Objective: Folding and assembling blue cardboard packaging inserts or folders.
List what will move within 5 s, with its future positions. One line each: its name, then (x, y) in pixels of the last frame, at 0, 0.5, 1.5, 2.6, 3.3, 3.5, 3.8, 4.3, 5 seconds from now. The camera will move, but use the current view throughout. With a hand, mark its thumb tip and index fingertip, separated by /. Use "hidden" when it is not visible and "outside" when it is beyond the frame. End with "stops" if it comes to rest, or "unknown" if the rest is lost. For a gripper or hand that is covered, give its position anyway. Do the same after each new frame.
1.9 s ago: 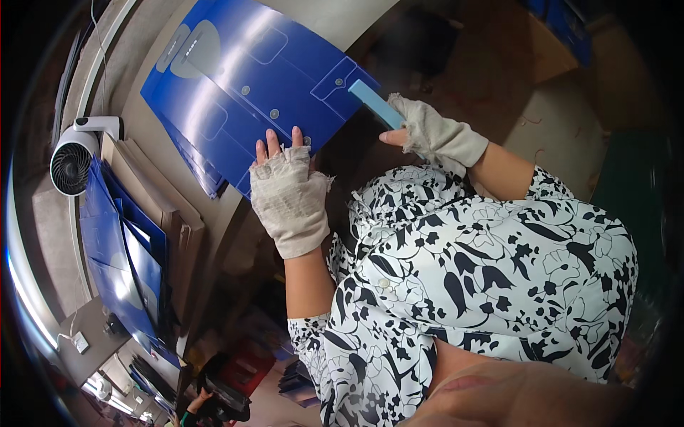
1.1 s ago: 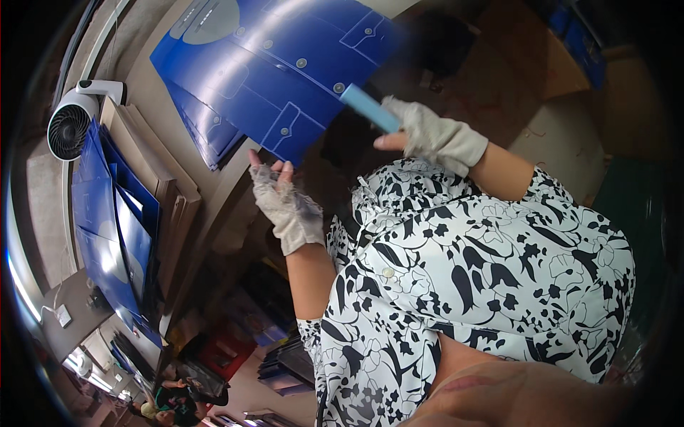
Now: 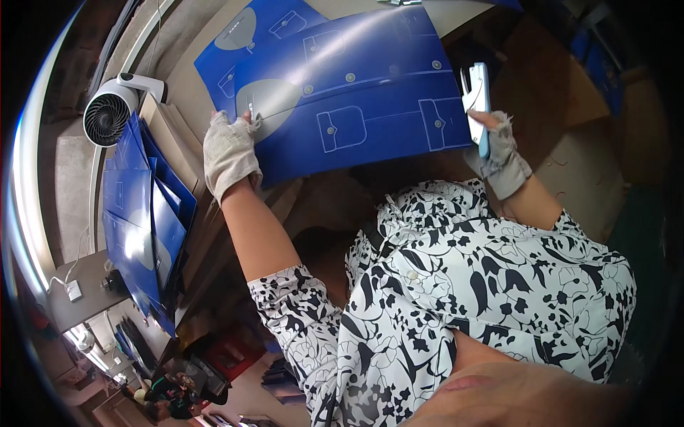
light blue plier stapler: (478, 107) (492, 43) (413, 125) (378, 164) (405, 164) (403, 158) (410, 157) (426, 144) (411, 107)
blue jacket-print cardboard folder: (344, 91) (332, 95) (302, 90) (301, 87) (119, 202) (131, 228) (145, 235) stops
blue jacket-print cardboard folder: (251, 45) (251, 45) (251, 45) (251, 45) (251, 45) (251, 45) (251, 45) (290, 93) (302, 103)
left hand: (246, 111)/(219, 113) (238, 159)/(240, 154) (349, 142)/(360, 138) (328, 165)/(329, 164) (129, 279)/(118, 273) (151, 303)/(135, 291) (140, 204)/(117, 208) (325, 163)/(303, 119) (311, 179)/(295, 154)
right hand: (475, 110)/(457, 109) (484, 29)/(469, 31) (407, 157)/(413, 126) (391, 188)/(393, 171) (408, 188)/(407, 169) (401, 171)/(406, 164) (410, 179)/(405, 164) (425, 176)/(413, 148) (405, 132)/(394, 97)

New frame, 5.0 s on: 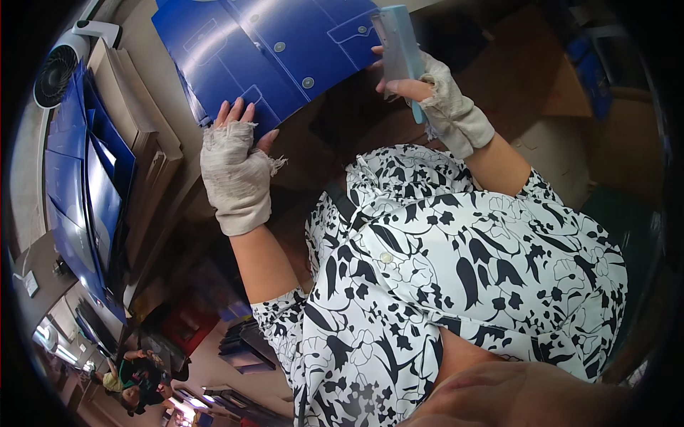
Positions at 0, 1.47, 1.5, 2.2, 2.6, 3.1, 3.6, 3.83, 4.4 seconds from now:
light blue plier stapler: (401, 59) outside stops
blue jacket-print cardboard folder: (267, 45) (251, 27) (253, 25) (244, 16) (249, 25) (251, 25) (244, 34) (265, 28) (274, 30)
left hand: (269, 133)/(252, 103) (245, 116)/(214, 76) (245, 114)/(214, 72) (250, 104)/(265, 64) (264, 130)/(277, 83) (263, 137)/(279, 90) (281, 137)/(293, 97) (297, 124)/(305, 90) (241, 39)/(214, 21)
right hand: (388, 86)/(380, 47) (314, 38)/(296, 19) (315, 30)/(299, 13) (306, 50)/(289, 32) (315, 72)/(292, 42) (314, 74)/(297, 51) (272, 78)/(245, 50) (291, 61)/(267, 40) (284, 81)/(268, 40)

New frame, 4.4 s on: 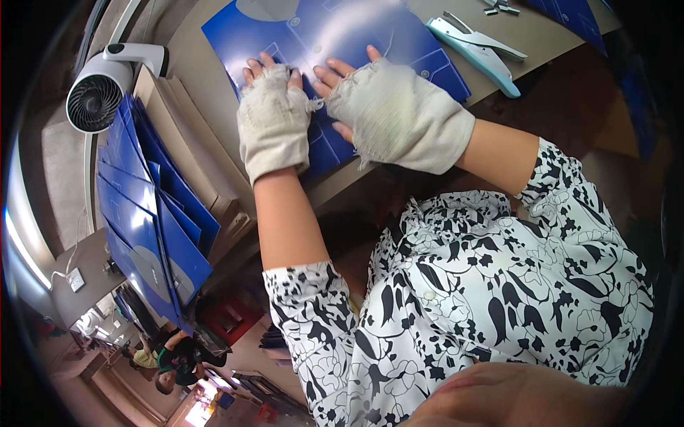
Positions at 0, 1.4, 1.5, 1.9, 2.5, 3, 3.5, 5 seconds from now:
blue jacket-print cardboard folder: (326, 66) (302, 90) (298, 87) (290, 71) (303, 62) (300, 68) (296, 66) (304, 60)
left hand: (295, 76)/(264, 56) (288, 141)/(249, 125) (300, 161)/(259, 144) (329, 131)/(293, 82) (322, 135)/(307, 95) (318, 139)/(305, 97) (322, 139)/(308, 97) (331, 130)/(314, 74)
right hand: (342, 124)/(323, 83) (315, 122)/(301, 85) (313, 119)/(299, 83) (317, 98)/(308, 83) (354, 99)/(327, 72) (347, 104)/(308, 71) (345, 105)/(307, 63) (348, 103)/(307, 64)

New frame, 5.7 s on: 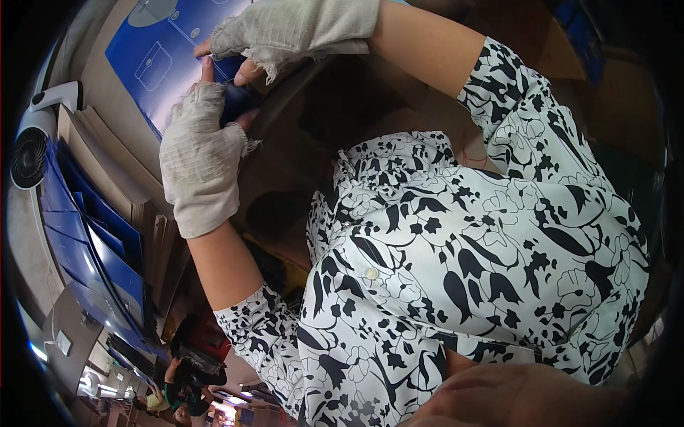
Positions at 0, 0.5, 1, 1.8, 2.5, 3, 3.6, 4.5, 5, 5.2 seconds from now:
blue jacket-print cardboard folder: (200, 56) (202, 52) (194, 54) (199, 57) (197, 61) (206, 69) (212, 57) (194, 69) stops
left hand: (245, 113)/(217, 58) (252, 105)/(205, 55) (233, 85)/(165, 57) (233, 132)/(180, 87) (237, 144)/(230, 110) (254, 153)/(253, 119) (255, 140)/(256, 113) (238, 126)/(239, 103) stops
right hand: (244, 86)/(204, 56) (243, 77)/(219, 56) (239, 89)/(206, 67) (217, 78)/(190, 51) (252, 98)/(203, 60) (271, 103)/(233, 72) (250, 72)/(219, 64) (257, 91)/(230, 77) stops

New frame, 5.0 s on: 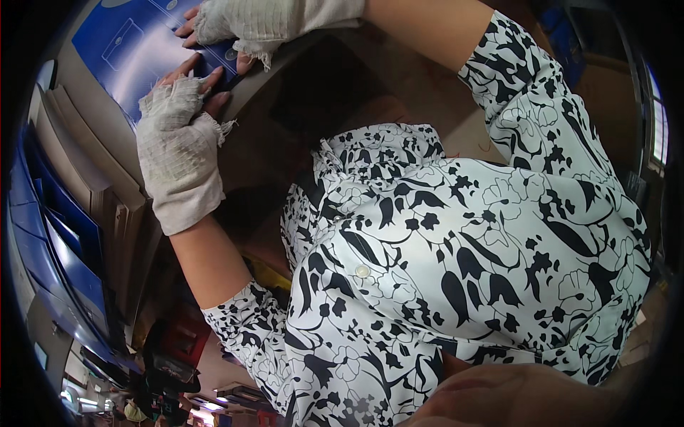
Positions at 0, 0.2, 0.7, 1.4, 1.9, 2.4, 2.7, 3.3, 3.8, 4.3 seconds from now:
blue jacket-print cardboard folder: (176, 32) (176, 32) (196, 29) (195, 14) (202, 40) (217, 69) (207, 62) (159, 54) (149, 62) (164, 46)
left hand: (217, 98)/(216, 69) (218, 102)/(219, 72) (256, 104)/(246, 78) (208, 46)/(184, 20) (135, 14)/(110, 21) (117, 17)/(91, 34) (126, 36)/(95, 52) (173, 121)/(122, 123) (97, 62)/(74, 71) unknown
right hand: (242, 57)/(218, 38) (238, 58)/(215, 38) (217, 57)/(198, 31) (214, 69)/(197, 30) (214, 108)/(198, 56) (225, 132)/(208, 82) (214, 116)/(196, 69) (183, 72)/(165, 40) (178, 91)/(156, 56) (175, 126)/(155, 78)

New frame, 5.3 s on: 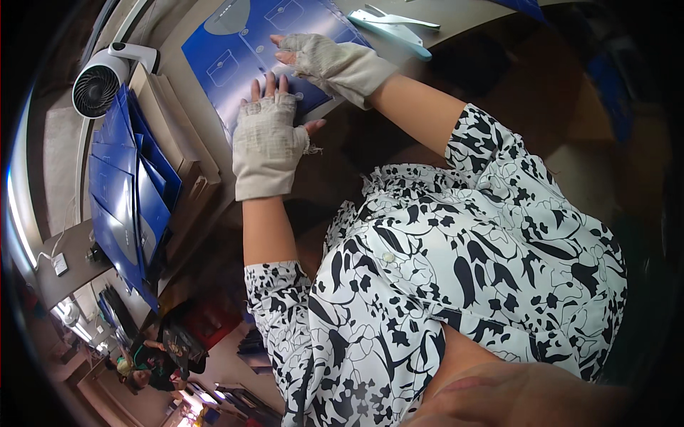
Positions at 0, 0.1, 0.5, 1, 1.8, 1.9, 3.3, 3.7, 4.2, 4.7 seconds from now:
light blue plier stapler: (391, 29) (391, 29) (383, 17) (451, 78) (413, 100) (413, 100) (377, 144) (438, 124) (499, 76) (406, 107)
blue jacket-print cardboard folder: (273, 62) (274, 57) (295, 63) (300, 70) (302, 72) (302, 72) (316, 69) (313, 77) (333, 50) (299, 59)
left hand: (313, 121)/(280, 78) (316, 115)/(287, 74) (315, 124)/(313, 101) (323, 144)/(328, 110) (329, 148)/(334, 118) (326, 148)/(331, 119) (300, 149)/(263, 140) (215, 66)/(194, 66) (192, 82)/(199, 80) (298, 125)/(300, 126)
right hand: (271, 57)/(272, 45) (276, 48)/(276, 38) (402, 32)/(419, 20) (448, 96)/(434, 72) (407, 126)/(416, 112) (408, 125)/(417, 111) (382, 166)/(388, 145) (430, 133)/(419, 125) (492, 73)/(476, 56) (405, 141)/(399, 113)

